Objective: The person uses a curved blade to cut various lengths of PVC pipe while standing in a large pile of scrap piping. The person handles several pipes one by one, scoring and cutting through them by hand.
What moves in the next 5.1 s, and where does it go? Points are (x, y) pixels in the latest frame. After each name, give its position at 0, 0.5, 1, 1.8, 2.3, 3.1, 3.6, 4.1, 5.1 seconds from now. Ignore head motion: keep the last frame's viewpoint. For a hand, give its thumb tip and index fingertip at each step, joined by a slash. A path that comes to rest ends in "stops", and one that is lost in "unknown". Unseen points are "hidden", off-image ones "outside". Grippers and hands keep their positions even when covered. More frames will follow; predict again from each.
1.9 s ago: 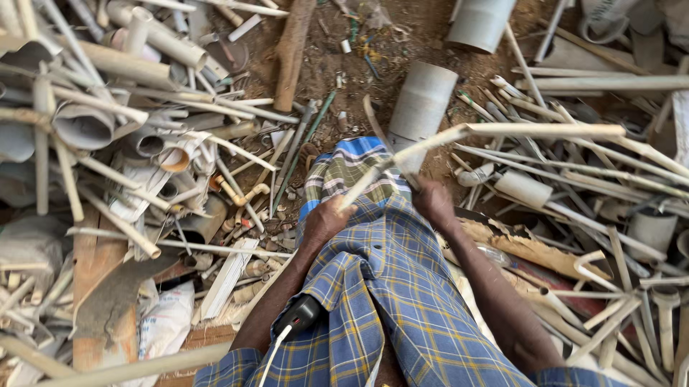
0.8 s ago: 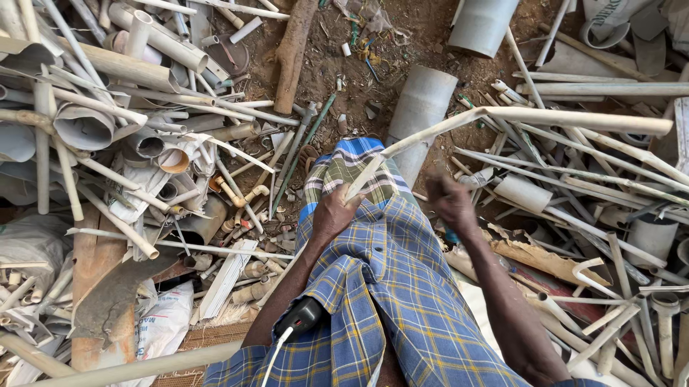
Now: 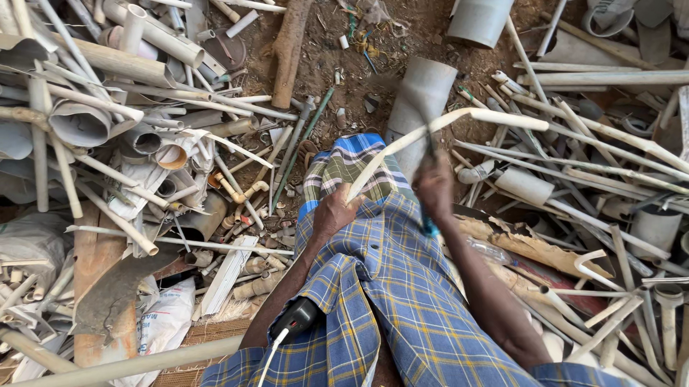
bent white PVC pipe: (368, 172) (366, 173) (365, 185) (347, 184) (346, 195) (336, 199) (346, 184) (356, 168) (333, 156)
curved sickle with blue handle: (430, 140) (400, 149) (401, 150) (439, 128) (431, 129) (441, 156) (459, 166) (467, 157) (430, 160)
left hand: (362, 200)/(352, 194) (361, 205)/(351, 204) (364, 208)/(354, 207) (348, 211)/(338, 209) (354, 205)/(346, 198) (347, 207)/(341, 195) (350, 189)/(345, 173) (343, 196)/(339, 176) (331, 169)/(332, 152)
right hand: (427, 161)/(426, 158) (412, 168)/(406, 158) (409, 171)/(409, 176) (436, 150)/(435, 157) (428, 156)/(429, 155) (437, 177)/(432, 178) (451, 182)/(447, 179) (459, 177)/(451, 176) (433, 180)/(427, 175)

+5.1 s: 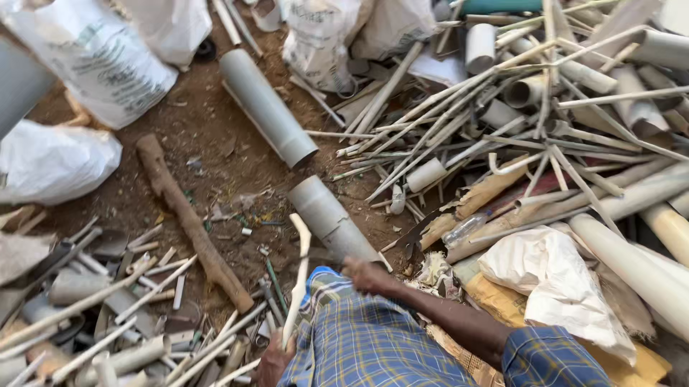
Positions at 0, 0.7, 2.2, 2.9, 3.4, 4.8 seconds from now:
bent white PVC pipe: (287, 328) (286, 333) (319, 356) outside outside outside
curved sickle with blue handle: (334, 263) (345, 250) (350, 297) (359, 266) (357, 257) (334, 264)
left hand: (295, 337)/(285, 326) (293, 339)/(276, 329) (324, 359)/(312, 348) (329, 369)/(316, 366) (326, 371)/(314, 364) (302, 377)/(299, 370)
right hand: (348, 272)/(346, 271) (353, 265)/(352, 267) (366, 301)/(369, 304) (367, 278)/(367, 276) (367, 272)/(367, 272) (348, 282)/(340, 279)

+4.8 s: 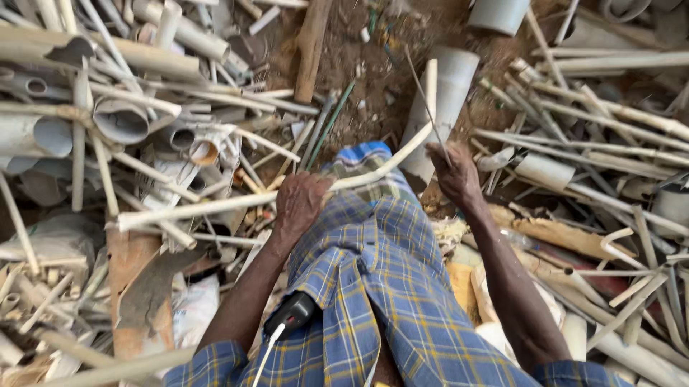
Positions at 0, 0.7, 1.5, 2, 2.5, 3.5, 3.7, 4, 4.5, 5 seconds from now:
bent white PVC pipe: (301, 191) (261, 125) (235, 92) (186, 61) (101, 109) (75, 121) (81, 131) (71, 132) (74, 166) (65, 177)
curved sickle with blue handle: (436, 131) (396, 133) (376, 149) (380, 150) (362, 139) (339, 172) (329, 171) (302, 166) (324, 179) (372, 159)
left hand: (327, 187)/(330, 180) (291, 143)/(280, 132) (224, 88)/(256, 97) (231, 86)/(232, 62) (81, 129)/(138, 102) (73, 133)/(106, 109) (59, 145)/(103, 124) (74, 165)/(113, 125) (60, 192)/(105, 157) (48, 209)/(89, 170)
right hand: (430, 159)/(425, 149) (388, 156)/(385, 149) (357, 141)/(353, 130) (372, 157)/(363, 141) (352, 167)/(334, 163) (336, 181)/(318, 171) (345, 177)/(325, 172) (334, 191)/(318, 187) (342, 190)/(324, 184) (361, 188)/(348, 189)

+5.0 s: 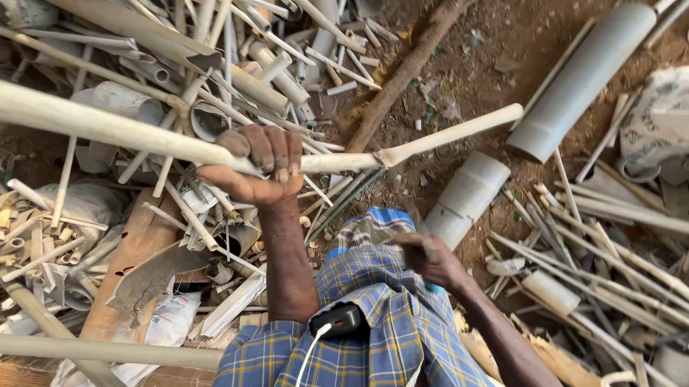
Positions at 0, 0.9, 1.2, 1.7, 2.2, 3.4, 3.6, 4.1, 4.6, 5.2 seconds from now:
bent white PVC pipe: (226, 157) (237, 160) (239, 157) (214, 153) (218, 153) (230, 141) (240, 154) (259, 153) (267, 163) (266, 169)
curved sickle with blue handle: (420, 228) (422, 223) (394, 241) (386, 227) (425, 225) (456, 207) (401, 230) (392, 237) (417, 219) (456, 193)
left hand: (201, 176)/(246, 158) (223, 179)/(262, 168) (219, 174)/(260, 156) (206, 175)/(244, 155) (214, 165)/(257, 163) (232, 156)/(259, 164) (235, 157)/(265, 163) (253, 158)/(280, 161) (264, 173)/(289, 180) (261, 172)/(286, 151)
right hand: (403, 249)/(389, 246) (405, 252)/(392, 251) (393, 261)/(377, 250) (403, 255)/(386, 238) (429, 247)/(414, 230) (455, 233)/(447, 223) (427, 257)/(421, 247) (428, 258)/(409, 244) (429, 235)/(421, 232) (429, 221)/(420, 211)

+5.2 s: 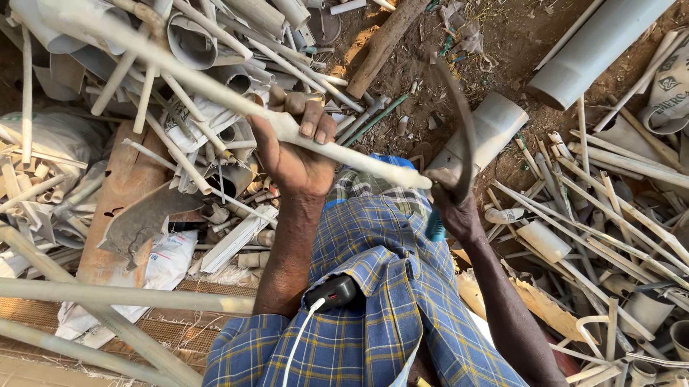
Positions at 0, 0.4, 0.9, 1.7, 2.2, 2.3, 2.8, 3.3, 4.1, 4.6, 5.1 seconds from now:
bent white PVC pipe: (258, 115) (276, 112) (271, 100) (232, 95) (219, 93) (227, 96) (225, 86) (222, 88) (192, 86) (256, 103) (277, 100)
curved sickle with blue handle: (469, 156) (475, 139) (466, 144) (417, 187) (424, 211) (400, 195) (404, 203) (389, 181) (432, 192) (490, 168) (394, 173)
left hand: (252, 120)/(282, 96) (291, 131)/(320, 78) (309, 95)/(335, 119) (253, 74)/(282, 83) (216, 71)/(253, 79) (242, 77)/(272, 82) (237, 76)/(268, 71) (234, 80)/(268, 73) (193, 103)/(236, 58) (286, 124)/(317, 130) (298, 126)/(331, 117)
right hand: (435, 185)/(427, 173) (435, 177)/(420, 173) (438, 178)/(429, 166) (409, 215)/(397, 204) (416, 228)/(401, 214) (405, 223)/(389, 211) (393, 221)/(381, 210) (390, 213)/(378, 205) (430, 221)/(418, 210) (455, 198)/(447, 196) (402, 199)/(399, 182)

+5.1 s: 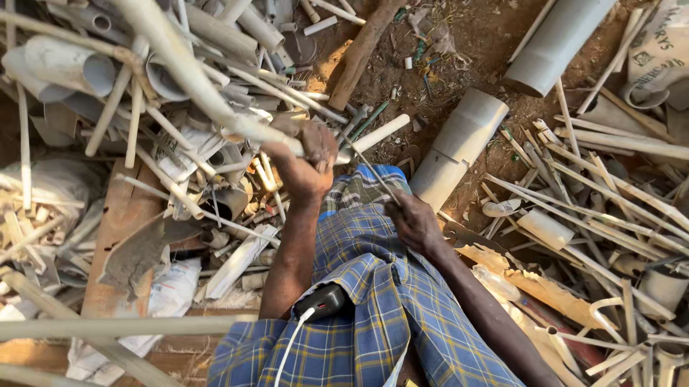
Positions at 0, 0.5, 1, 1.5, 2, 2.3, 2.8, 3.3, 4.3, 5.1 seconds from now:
bent white PVC pipe: (245, 127) (247, 138) (239, 133) (222, 137) (240, 142) (240, 134) (268, 127) (293, 106) (344, 66) (394, 22)
curved sickle with blue handle: (379, 180) (379, 178) (415, 183) (413, 212) (415, 197) (384, 190) (391, 199) (408, 198) (437, 195) (445, 174)
left hand: (268, 149)/(300, 136) (265, 163)/(302, 145) (254, 160)/(290, 148) (235, 158)/(265, 137) (251, 162)/(285, 147) (258, 161)/(287, 142) (275, 154)/(308, 140) (303, 142)/(329, 133) (352, 109)/(377, 104) (390, 68)/(419, 70)
right hand: (390, 205)/(385, 188) (394, 199)/(383, 190) (413, 202)/(403, 196) (414, 222)/(402, 214) (413, 215)/(401, 210) (399, 221)/(388, 213) (404, 225)/(393, 216) (413, 230)/(402, 221) (428, 228)/(420, 214) (435, 208)/(430, 192)

